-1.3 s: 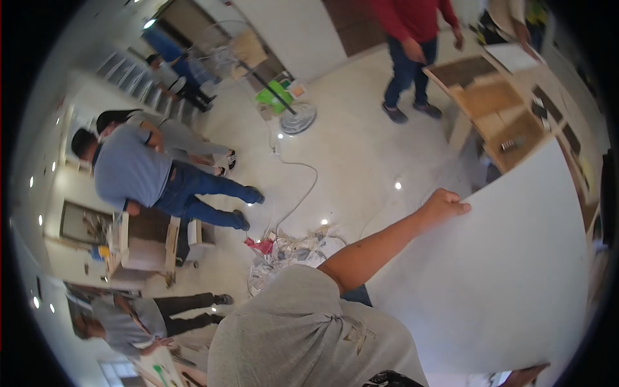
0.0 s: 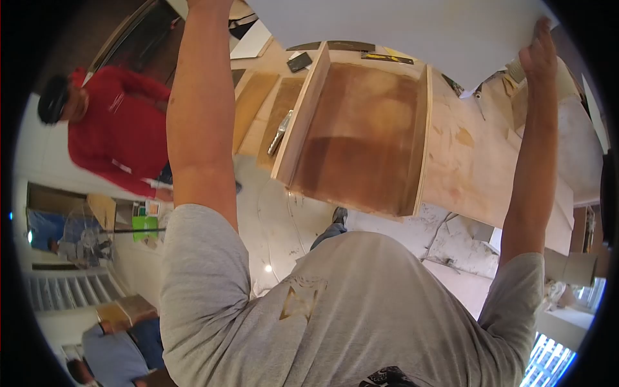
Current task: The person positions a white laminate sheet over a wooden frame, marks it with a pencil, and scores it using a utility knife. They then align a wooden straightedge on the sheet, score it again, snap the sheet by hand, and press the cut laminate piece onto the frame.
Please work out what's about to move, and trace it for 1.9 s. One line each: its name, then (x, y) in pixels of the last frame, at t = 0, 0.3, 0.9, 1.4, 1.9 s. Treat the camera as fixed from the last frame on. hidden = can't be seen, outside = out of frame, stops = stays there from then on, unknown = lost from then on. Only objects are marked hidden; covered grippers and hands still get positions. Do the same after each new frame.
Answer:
white laminate sheet: hidden (388, 3) (383, 15) (382, 26) (386, 32)

